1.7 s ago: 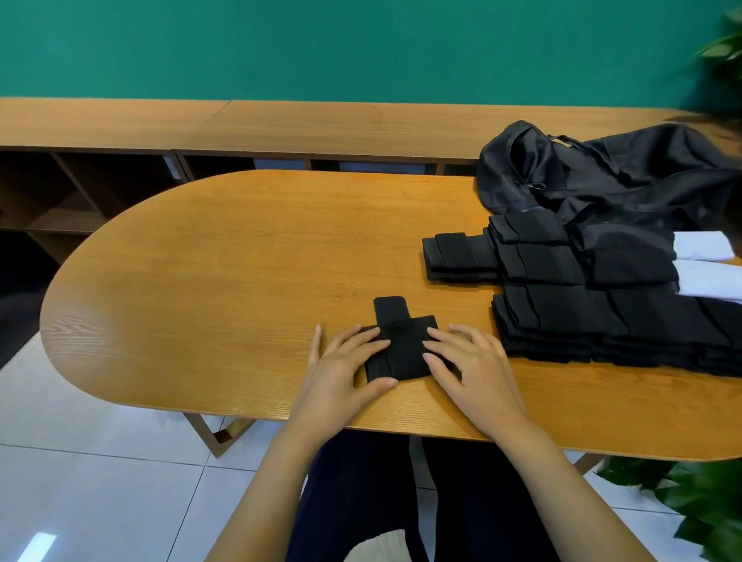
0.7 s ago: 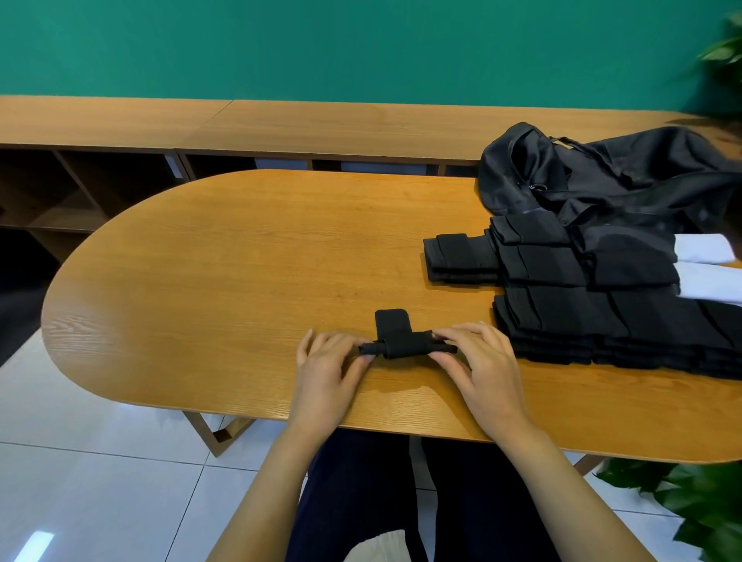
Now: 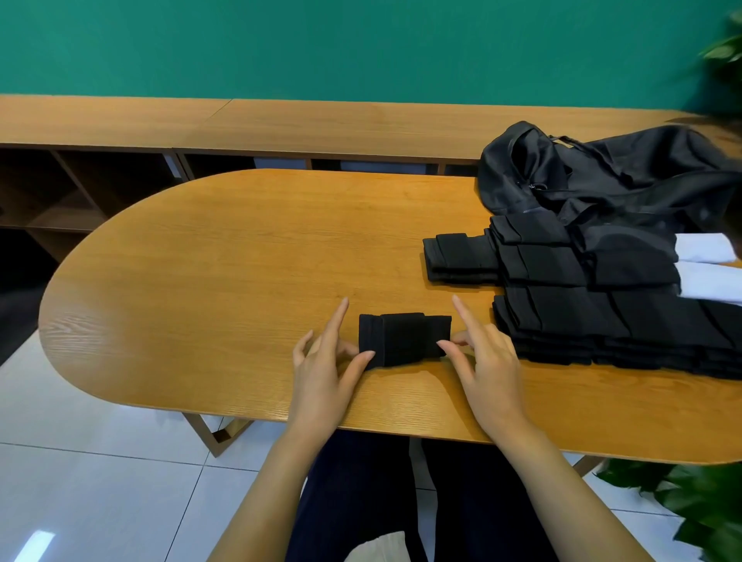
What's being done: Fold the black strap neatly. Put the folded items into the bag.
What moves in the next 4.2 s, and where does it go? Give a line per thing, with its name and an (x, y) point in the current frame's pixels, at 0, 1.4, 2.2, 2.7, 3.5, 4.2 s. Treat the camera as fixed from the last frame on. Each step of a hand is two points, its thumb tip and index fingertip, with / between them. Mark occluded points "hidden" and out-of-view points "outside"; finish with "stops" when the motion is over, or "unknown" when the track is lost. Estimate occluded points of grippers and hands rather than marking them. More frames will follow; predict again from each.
black folded strap: (405, 338) (380, 319) (457, 248) (462, 242) hidden hidden
black duffel bag with pale yellow lining: (611, 177) (611, 177) (611, 177) (611, 177) (611, 177) (595, 178)
left hand: (372, 350)/(339, 294) (364, 335)/(346, 304) (356, 331)/(343, 306) (401, 290)/(391, 277) (531, 174)/(533, 139) (515, 169)/(535, 153)
right hand: (441, 343)/(461, 293) (384, 362)/(389, 342) (445, 265)/(462, 273) (460, 255)/(464, 238) (650, 197)/(659, 155) (652, 198)/(667, 186)

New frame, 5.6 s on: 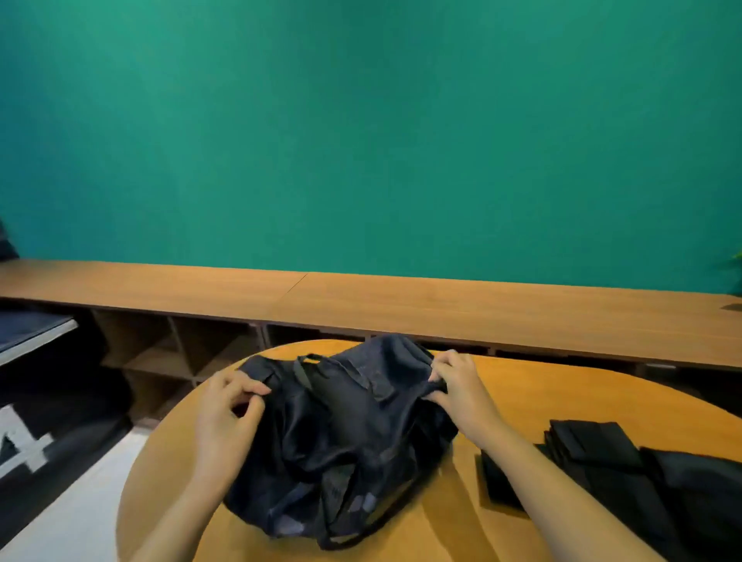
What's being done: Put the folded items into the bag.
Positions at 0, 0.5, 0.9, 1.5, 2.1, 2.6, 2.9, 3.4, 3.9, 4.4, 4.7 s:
black duffel bag with pale yellow lining: (342, 438) (321, 489) (341, 515) (343, 535) (355, 531) (340, 508) (341, 513) (340, 511) (362, 529) (362, 529) (346, 523)
small stack of folded black straps: (506, 479) (506, 479) (506, 479) (506, 479) (506, 479) (506, 479) (506, 479) (506, 479) (506, 479) (521, 469) (500, 480)
left hand: (258, 399)/(272, 393) (315, 481)/(309, 433) (312, 484)/(318, 478) (300, 440)/(302, 432) (299, 501)/(280, 430) (258, 456)/(264, 468) (297, 439)/(282, 416) (288, 432)/(289, 435) (310, 457)/(336, 459) (312, 471)/(322, 446) (285, 465)/(292, 434)
right hand: (422, 392)/(433, 388) (413, 546)/(384, 531) outside (380, 530)/(381, 477) (375, 389)/(367, 387) (355, 394)/(351, 401) (335, 394)/(346, 418) outside outside (511, 498)/(509, 450) (492, 511)/(502, 456)

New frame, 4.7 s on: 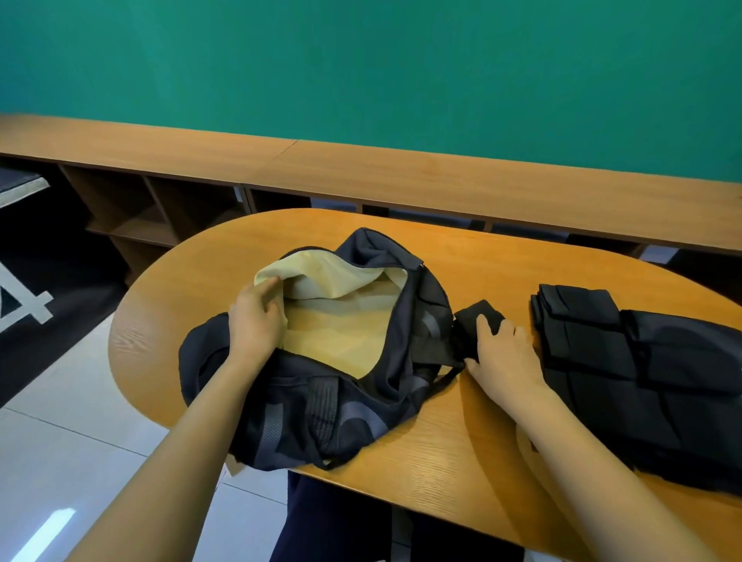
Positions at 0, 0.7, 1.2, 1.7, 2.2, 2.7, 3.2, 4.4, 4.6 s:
black duffel bag with pale yellow lining: (327, 353) (319, 354) (313, 354) (303, 344) (307, 349) (409, 336) (414, 316) (403, 324) (400, 329)
small stack of folded black straps: (478, 329) (464, 336) (477, 317) (301, 281) (314, 324) (314, 324) (401, 292) (352, 292) (346, 292)
left hand: (267, 301)/(274, 276) (266, 305)/(272, 280) (268, 312)/(272, 283) (235, 273)/(260, 231) (277, 331)/(270, 293) (391, 287)/(380, 286) (337, 262)/(381, 224) (325, 278)/(363, 237) (368, 295)/(362, 247)
right hand: (466, 353)/(484, 308) (457, 364)/(464, 305) (477, 338)/(483, 295) (309, 304)/(303, 252) (358, 309)/(365, 273) (440, 306)/(441, 288) (408, 294)/(401, 273) (374, 287)/(386, 290) (397, 342)/(411, 354)

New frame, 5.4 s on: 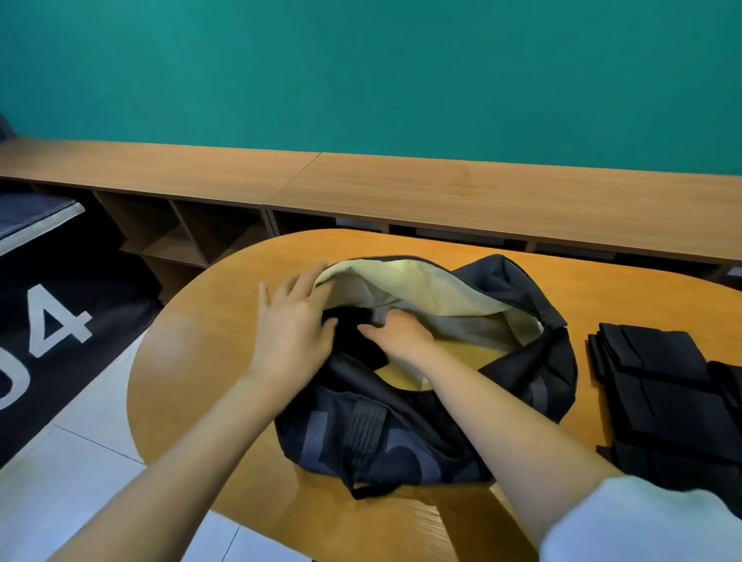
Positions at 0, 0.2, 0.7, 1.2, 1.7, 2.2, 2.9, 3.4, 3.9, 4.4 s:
black duffel bag with pale yellow lining: (423, 377) (423, 371) (405, 377) (395, 380) (396, 379) (396, 382) (429, 386) (445, 400) stops
small stack of folded black straps: (351, 334) (350, 337) (323, 349) (314, 346) (313, 350) (314, 350) hidden hidden hidden hidden
thick stack of folded black straps: (661, 467) (661, 467) (661, 467) (661, 467) (661, 467) (661, 467) (661, 467) (690, 524) (645, 542) (632, 528)
left hand: (323, 325)/(334, 278) (309, 341)/(341, 269) (281, 345)/(337, 272) (281, 343)/(328, 268) (286, 343)/(329, 269) (289, 346)/(329, 271) (358, 335)/(381, 259) (366, 354)/(405, 309) (359, 380)/(398, 331) (364, 372)/(406, 328)
right hand: (358, 326)/(380, 320) (353, 328)/(362, 309) (338, 380)/(323, 327) (322, 373)/(334, 308) (310, 371)/(315, 320) (326, 373)/(319, 332) (452, 414)/(482, 418) (645, 488)/(665, 469) outside/(612, 474) outside/(633, 462)

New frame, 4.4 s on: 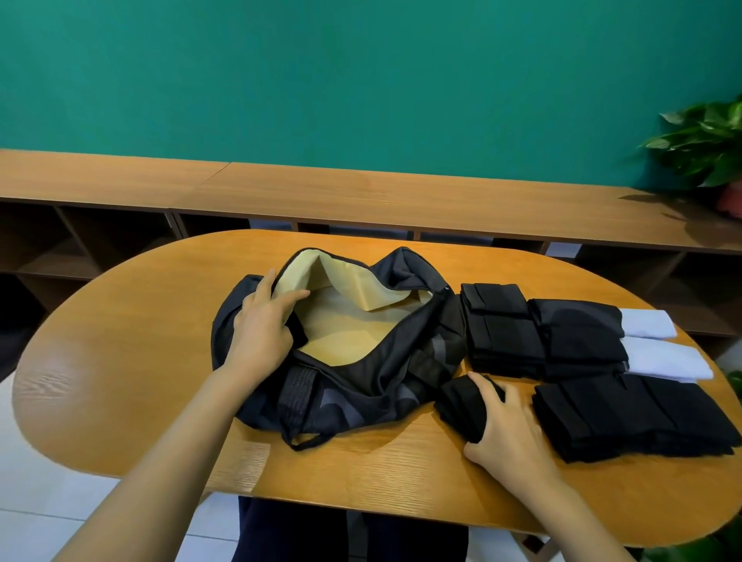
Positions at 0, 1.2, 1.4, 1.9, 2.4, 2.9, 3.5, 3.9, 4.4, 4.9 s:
black duffel bag with pale yellow lining: (339, 348) (339, 339) (338, 341) (338, 333) (339, 342) (335, 335) (335, 331) (333, 332) (332, 329) (331, 324)
thick stack of folded black straps: (470, 406) (318, 295) (309, 287) (309, 287) (317, 309) (313, 315) stops
thick stack of folded black straps: (591, 417) (591, 417) (591, 417) (591, 417) (591, 417) (591, 417) (591, 417) (549, 421) (456, 424) (485, 398)
left hand: (270, 330)/(305, 291) (272, 308)/(294, 243) (270, 304)/(288, 240) (293, 287)/(324, 250) (340, 324)/(340, 312) (305, 277)/(315, 271) (356, 331)/(364, 308) (384, 372)/(391, 350) (379, 370)/(387, 352) (363, 362)/(372, 343)
right hand: (463, 442)/(474, 367) (287, 322)/(291, 309) (327, 303)/(333, 303) (358, 249)/(360, 221) (376, 259)/(368, 231) (391, 294)/(384, 265) (498, 399)/(518, 371) (475, 422)/(516, 375) (430, 480)/(449, 376) (468, 432)/(493, 357)

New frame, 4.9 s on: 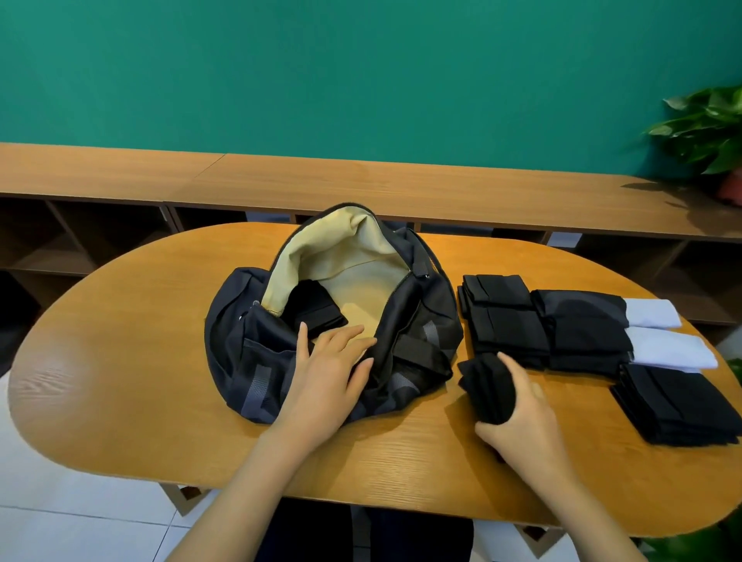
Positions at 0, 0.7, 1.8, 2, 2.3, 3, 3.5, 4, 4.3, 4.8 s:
black duffel bag with pale yellow lining: (333, 319) (336, 328) (336, 339) (332, 331) (327, 329) (334, 324) (332, 326) (334, 321) (332, 327) (325, 325)
thick stack of folded black straps: (489, 390) (349, 264) (358, 274) (349, 284) (342, 281) (336, 273) (336, 273) (336, 273) (344, 300) (341, 303)
left hand: (367, 356)/(375, 337) (312, 210)/(345, 186) (375, 299)/(376, 287) (364, 298)/(362, 290) (370, 304)/(369, 295) (336, 220)/(348, 209) (377, 248)/(366, 225) (374, 244)/(371, 229) (375, 306)/(368, 304) (341, 258)/(357, 245)
right hand: (473, 425)/(497, 349) (336, 293)/(361, 249) (371, 251)/(381, 245) (398, 229)/(402, 231) (411, 215)/(416, 218) (407, 206)/(414, 217) (403, 208)/(403, 229) (419, 238)/(390, 198) (411, 232)/(397, 206) (374, 289)/(381, 274)

